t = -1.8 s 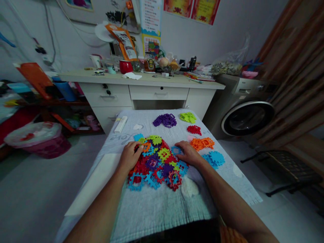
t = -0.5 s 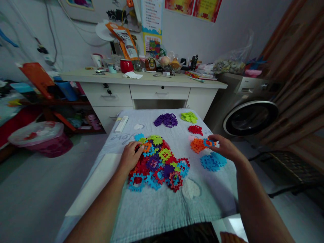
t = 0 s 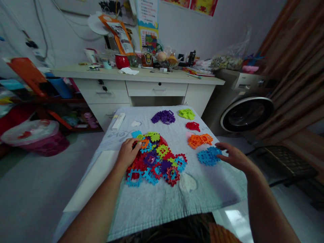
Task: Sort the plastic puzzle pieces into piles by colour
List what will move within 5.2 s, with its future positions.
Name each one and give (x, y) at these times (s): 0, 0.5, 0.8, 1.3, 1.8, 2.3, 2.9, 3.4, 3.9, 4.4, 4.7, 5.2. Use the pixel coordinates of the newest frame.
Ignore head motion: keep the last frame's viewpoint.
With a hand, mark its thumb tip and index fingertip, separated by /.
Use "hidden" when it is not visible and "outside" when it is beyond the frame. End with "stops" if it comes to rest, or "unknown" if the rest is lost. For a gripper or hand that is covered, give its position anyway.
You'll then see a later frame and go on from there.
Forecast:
blue puzzle piece: (180, 163) (180, 163) (180, 163) (182, 163) (184, 157) (184, 155) (185, 157) (216, 150) (225, 153) (217, 153) hidden hidden
right hand: (217, 155)/(214, 146) (209, 154)/(205, 145) (184, 170)/(179, 157) (186, 170)/(177, 158) (187, 163)/(183, 157) (186, 151)/(184, 150) (188, 163)/(181, 151) (217, 154)/(213, 145) (229, 157)/(220, 148) (220, 149)/(215, 140) (195, 148)/(190, 143) (183, 162)/(177, 156)

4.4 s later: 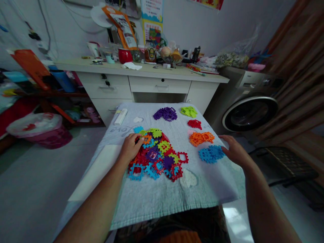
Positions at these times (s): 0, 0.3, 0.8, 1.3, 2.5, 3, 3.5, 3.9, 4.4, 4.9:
red square frame puzzle piece: (182, 157) (182, 157) (183, 154) (179, 142) (198, 121) (198, 122) hidden hidden hidden hidden
small red puzzle piece: hidden hidden (164, 138) (164, 138) (164, 138) (164, 138) (164, 138) (164, 138) (165, 138) (178, 128)
right hand: (222, 147)/(217, 138) (196, 145)/(192, 140) (184, 159)/(179, 152) (180, 140)/(179, 144) (196, 126)/(195, 121) (199, 125)/(197, 121) (189, 127)/(186, 124) (169, 143)/(166, 134) (167, 143)/(164, 135) (178, 133)/(177, 126)

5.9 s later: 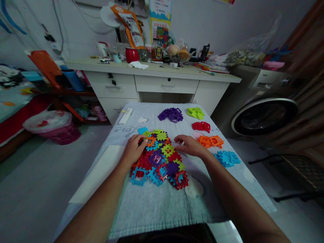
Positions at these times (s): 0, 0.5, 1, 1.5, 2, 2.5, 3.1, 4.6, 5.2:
lime green puzzle piece: (168, 151) (170, 143) (175, 142) (179, 139) stops
red square frame puzzle piece: (181, 179) (181, 179) (181, 179) (179, 170) (182, 150) (182, 145) (186, 144) (214, 125) (207, 126)
right hand: (177, 147)/(175, 141) (172, 148)/(171, 141) (181, 181)/(175, 149) (177, 180)/(171, 152) (176, 157)/(175, 145) (178, 147)/(178, 139) (187, 142)/(185, 138) (217, 124)/(215, 122) (206, 125)/(205, 124)

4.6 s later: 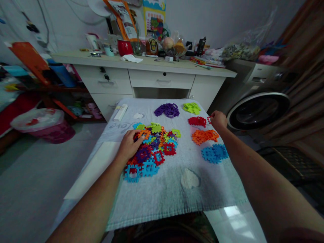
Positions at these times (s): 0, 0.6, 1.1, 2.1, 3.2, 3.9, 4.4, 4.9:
lime green puzzle piece: (176, 133) (176, 133) (176, 133) (179, 133) (192, 108) (189, 109) hidden hidden
red square frame puzzle piece: (209, 119) (203, 121) (204, 122) hidden hidden hidden hidden hidden
right hand: (213, 118)/(211, 117) (202, 119)/(200, 119) (180, 138)/(174, 133) (180, 135)/(181, 129) (192, 114)/(193, 111) (185, 114)/(184, 112) (178, 148)/(170, 138) (177, 150)/(169, 139)

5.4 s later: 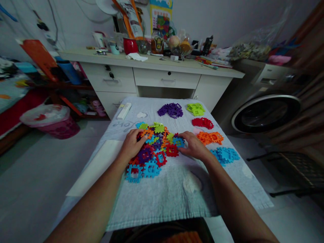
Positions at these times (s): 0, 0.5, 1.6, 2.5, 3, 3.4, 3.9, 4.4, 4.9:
blue puzzle piece: (179, 142) (183, 143) (188, 150) (231, 153) (232, 154) hidden hidden hidden hidden
solid lime green puzzle piece: hidden (177, 144) (177, 144) (177, 144) (177, 144) (177, 144) (178, 144) (182, 142) (188, 131)
right hand: (179, 148)/(176, 138) (183, 138)/(185, 146) (189, 155)/(184, 144) (232, 152)/(233, 151) (232, 148)/(231, 144) (186, 146)/(181, 140) (180, 152)/(175, 138) (184, 150)/(179, 135) (188, 137)/(187, 126)

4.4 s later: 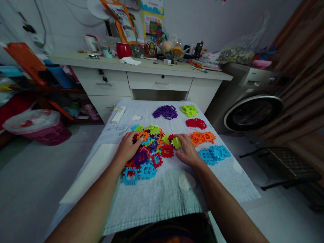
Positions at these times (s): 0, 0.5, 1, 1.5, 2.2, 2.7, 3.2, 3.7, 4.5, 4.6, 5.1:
solid lime green puzzle piece: (176, 142) (182, 132) (193, 111) (191, 113) (192, 112) hidden hidden hidden hidden hidden hidden
solid purple puzzle piece: (174, 139) (174, 139) (174, 139) (174, 139) (174, 139) (175, 140) (175, 140) (175, 133) (168, 114) stops
right hand: (179, 150)/(173, 136) (182, 138)/(181, 127) (192, 115)/(195, 112) (191, 113)/(193, 112) (177, 129)/(176, 125) (176, 147)/(172, 137) (177, 148)/(171, 136) (174, 140)/(173, 131) (169, 118)/(169, 113) (168, 118)/(169, 113) (168, 121)/(167, 117)

